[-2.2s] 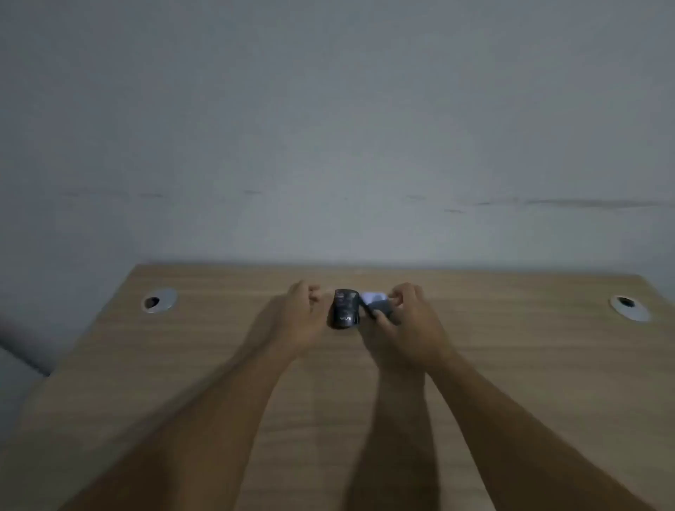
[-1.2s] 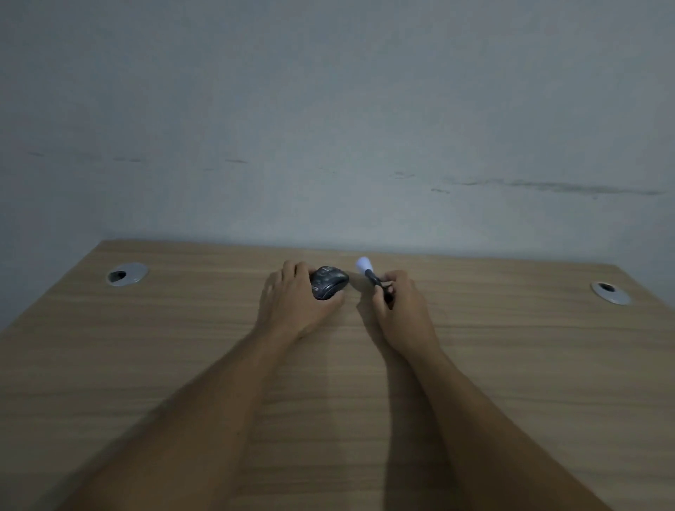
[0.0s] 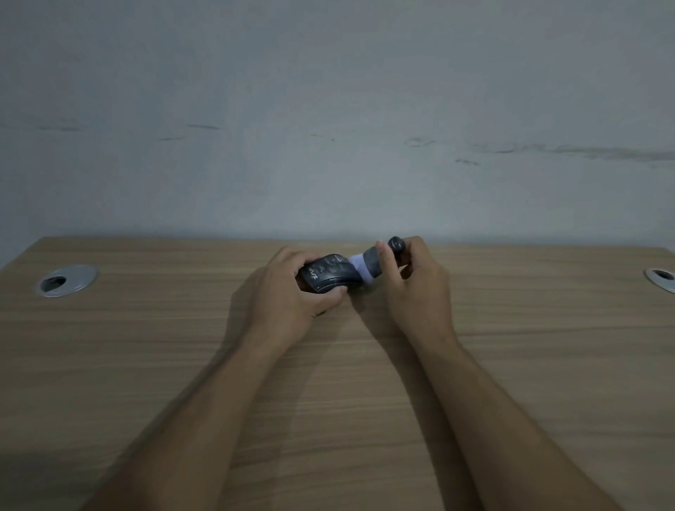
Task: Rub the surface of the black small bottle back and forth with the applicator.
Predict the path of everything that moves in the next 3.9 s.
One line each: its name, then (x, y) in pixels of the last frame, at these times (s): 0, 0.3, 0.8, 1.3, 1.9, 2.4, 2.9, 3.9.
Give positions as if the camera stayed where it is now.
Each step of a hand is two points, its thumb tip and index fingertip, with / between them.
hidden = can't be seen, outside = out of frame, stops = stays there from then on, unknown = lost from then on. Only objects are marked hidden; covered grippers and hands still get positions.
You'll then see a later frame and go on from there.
left hand: (341, 291)/(327, 261) (342, 292)/(329, 260) (345, 292)/(333, 260) (341, 288)/(327, 257) (340, 287)/(328, 252) (348, 287)/(331, 249) (342, 292)/(341, 248) (347, 291)/(339, 253)
right hand: (385, 245)/(390, 257) (388, 242)/(391, 253) (394, 237)/(393, 252) (389, 246)/(393, 261) (382, 244)/(387, 259) (393, 248)/(397, 263) (394, 250)/(401, 267) (394, 256)/(399, 266)

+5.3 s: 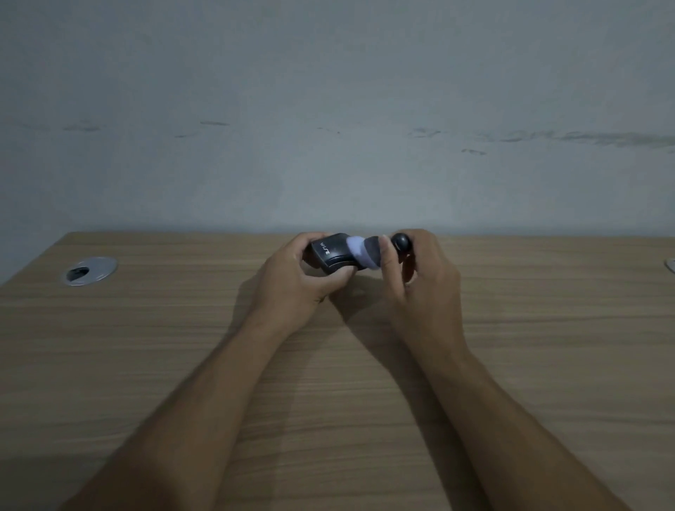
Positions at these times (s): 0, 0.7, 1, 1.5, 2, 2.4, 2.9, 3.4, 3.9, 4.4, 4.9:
black computer mouse: (336, 253) (349, 256) (350, 262) (351, 259) (339, 249) (342, 256) (338, 248) (336, 256) (336, 255) (334, 241) (336, 247)
white-tipped brush with black handle: (378, 250) (392, 244) (385, 245) (389, 241) (364, 248) (367, 239) (350, 256) (357, 241) (356, 245) (362, 256) (380, 250)
left hand: (348, 271)/(335, 241) (357, 279)/(347, 237) (345, 284)/(353, 237) (346, 280)/(350, 225) (343, 276)/(340, 226) (335, 280)/(339, 233) (340, 280)/(337, 234) (319, 283)/(334, 239) (325, 281)/(332, 235) (342, 269)/(333, 235) (350, 264)/(337, 240)
right hand: (389, 241)/(395, 248) (405, 237)/(406, 246) (397, 235)/(401, 246) (402, 236)/(403, 245) (379, 242)/(379, 247) (382, 239)/(381, 237) (363, 248)/(368, 254) (371, 238)/(375, 241) (365, 252)/(369, 245) (372, 248)/(377, 254) (393, 241)/(390, 254)

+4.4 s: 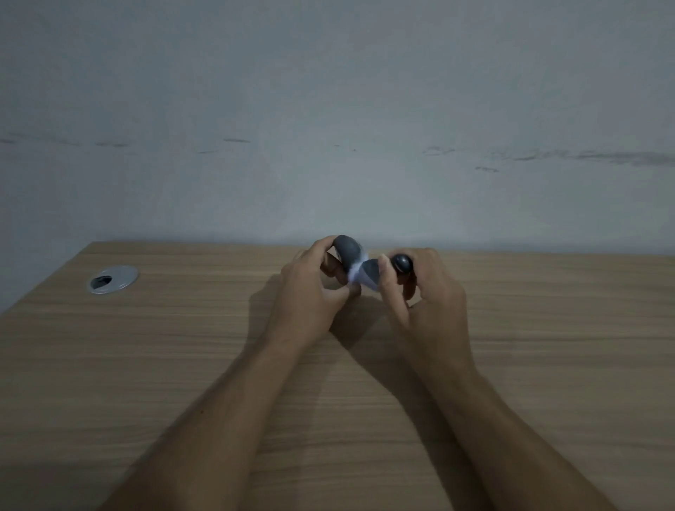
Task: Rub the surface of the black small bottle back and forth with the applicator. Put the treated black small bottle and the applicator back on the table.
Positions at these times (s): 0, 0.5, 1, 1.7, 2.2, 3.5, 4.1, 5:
black computer mouse: (349, 255) (352, 261) (367, 272) (369, 273) (359, 266) (361, 258) (361, 254) (349, 257)
white-tipped brush with black handle: (378, 271) (395, 265) (399, 255) (413, 257) (388, 246) (389, 241) (392, 247) (407, 262)
left hand: (357, 283)/(349, 250) (365, 278)/(352, 254) (362, 297)/(366, 247) (358, 297)/(371, 247) (367, 289)/(364, 243) (361, 263)/(359, 266) (362, 283)/(369, 235) (359, 282)/(344, 247)
right hand: (388, 263)/(393, 269) (409, 256)/(406, 269) (413, 253)/(410, 263) (427, 249)/(423, 259) (405, 229)/(401, 248) (401, 227)/(402, 237) (408, 227)/(409, 243) (414, 254)/(416, 264)

